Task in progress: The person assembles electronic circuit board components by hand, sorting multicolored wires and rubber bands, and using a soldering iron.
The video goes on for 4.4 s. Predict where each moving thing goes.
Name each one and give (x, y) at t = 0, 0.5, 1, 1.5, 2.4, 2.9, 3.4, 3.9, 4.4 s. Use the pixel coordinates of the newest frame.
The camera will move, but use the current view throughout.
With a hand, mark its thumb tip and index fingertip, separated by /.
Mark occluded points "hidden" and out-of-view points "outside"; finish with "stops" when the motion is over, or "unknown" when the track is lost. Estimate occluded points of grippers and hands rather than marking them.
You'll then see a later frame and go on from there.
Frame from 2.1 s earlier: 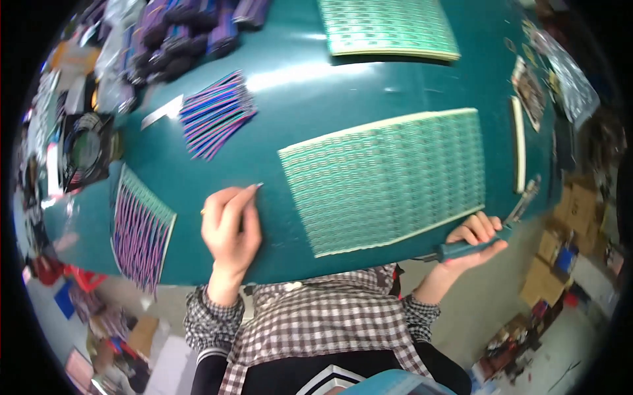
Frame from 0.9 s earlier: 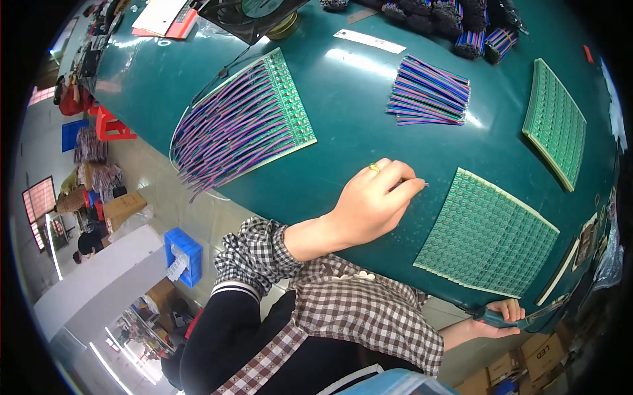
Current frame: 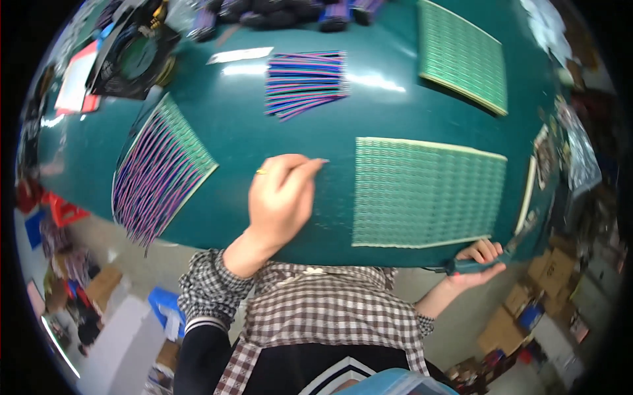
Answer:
teal-handled soldering iron: (501, 257) (530, 252) (531, 227) hidden hidden hidden (528, 224) stops
stack of green circuit boards: (463, 57) (463, 57) (463, 57) (463, 57) (429, 59) (433, 45) stops
stack of green circuit boards: (427, 194) (427, 194) (427, 194) (427, 194) (427, 194) (427, 194) (427, 194) (403, 184) (422, 176)
single multicolored ribbon wire: (318, 163) (300, 162) (281, 169) (259, 176) stops
left hand: (310, 174)/(322, 165) (277, 168)/(286, 156) (296, 183)/(302, 164) (420, 138)/(399, 116) (425, 62)/(412, 85) outside/(415, 7) (405, 94)/(386, 37) (340, 215)/(319, 166) outside
right hand: (505, 270)/(503, 256) (531, 250)/(526, 240) (536, 224)/(521, 217) (532, 116)/(528, 111) (446, 20)/(455, 39) (462, 66)/(447, 85) (484, 132)/(482, 122) (491, 168)/(486, 161) (502, 174)/(495, 167)

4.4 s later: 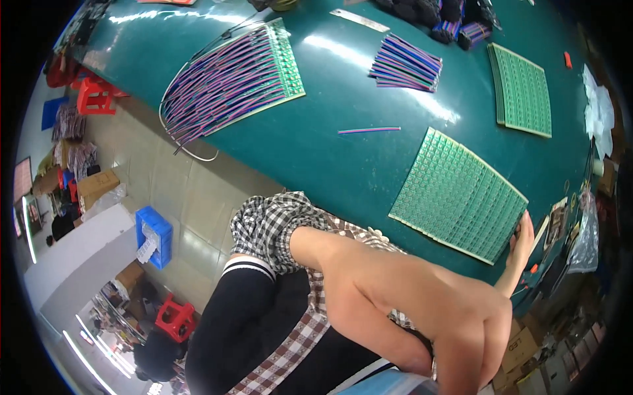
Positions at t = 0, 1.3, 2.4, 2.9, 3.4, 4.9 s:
stack of green circuit boards: (460, 196) (451, 198) (479, 205) (486, 183) (496, 211) (456, 195)
left hand: (430, 373)/(455, 394) (414, 181)/(411, 134) (460, 212)/(497, 195) (472, 195)/(465, 112) (479, 217)/(496, 150) (482, 205)/(481, 164)
right hand: (526, 219)/(523, 211) (513, 220)/(510, 212) (512, 239)/(521, 207) (502, 219)/(524, 198) (491, 241)/(511, 218) (460, 244)/(451, 221)

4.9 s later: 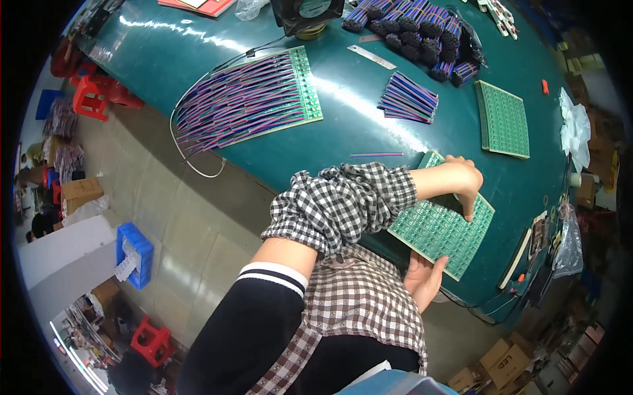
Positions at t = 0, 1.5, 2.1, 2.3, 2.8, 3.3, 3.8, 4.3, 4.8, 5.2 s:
stack of green circuit boards: (443, 217) (438, 220) (439, 216) (449, 209) (447, 208) (450, 199) (446, 192) (454, 198) stops
left hand: (468, 224)/(465, 189) (474, 202)/(463, 188) (468, 206)/(467, 186) (435, 217)/(439, 169) (426, 243)/(418, 181) (382, 187)/(392, 176) (382, 189)/(389, 180) (388, 200)/(394, 192) (391, 218)/(401, 209) (389, 229)/(402, 218)
right hand: (449, 260)/(439, 241) (442, 271)/(421, 257) (447, 281)/(429, 269) (484, 262)/(486, 254) (483, 242)/(482, 235) (410, 240)/(408, 207) (413, 240)/(413, 208) (420, 246)/(416, 210) (421, 245)/(417, 210) (423, 242)/(418, 208)

